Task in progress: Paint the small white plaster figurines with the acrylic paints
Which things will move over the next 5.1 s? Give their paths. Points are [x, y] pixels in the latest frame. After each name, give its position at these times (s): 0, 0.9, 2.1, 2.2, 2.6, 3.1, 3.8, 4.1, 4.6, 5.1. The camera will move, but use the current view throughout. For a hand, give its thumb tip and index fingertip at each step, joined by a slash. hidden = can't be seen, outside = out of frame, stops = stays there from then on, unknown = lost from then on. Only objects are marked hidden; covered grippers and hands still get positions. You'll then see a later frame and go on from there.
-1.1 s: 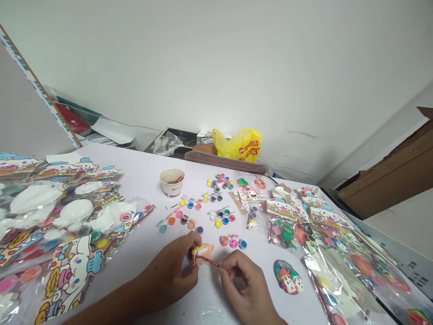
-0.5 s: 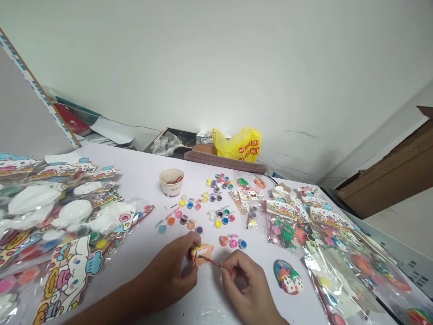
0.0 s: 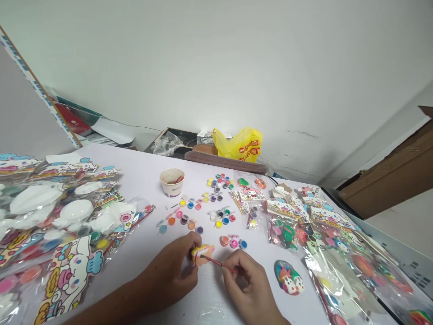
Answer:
thin red paintbrush: [218, 263] [221, 262] [218, 262] [226, 259] [220, 260] [223, 260] [221, 263] [219, 264] stops
right hand: [222, 268]/[224, 279] [226, 267]/[229, 277] [227, 268]/[229, 277] [228, 268]/[231, 276] [230, 266]/[232, 275] [230, 263]/[232, 272] [229, 273]/[233, 278] [230, 270]/[233, 279] [228, 269]/[230, 277] [229, 269]/[229, 278]

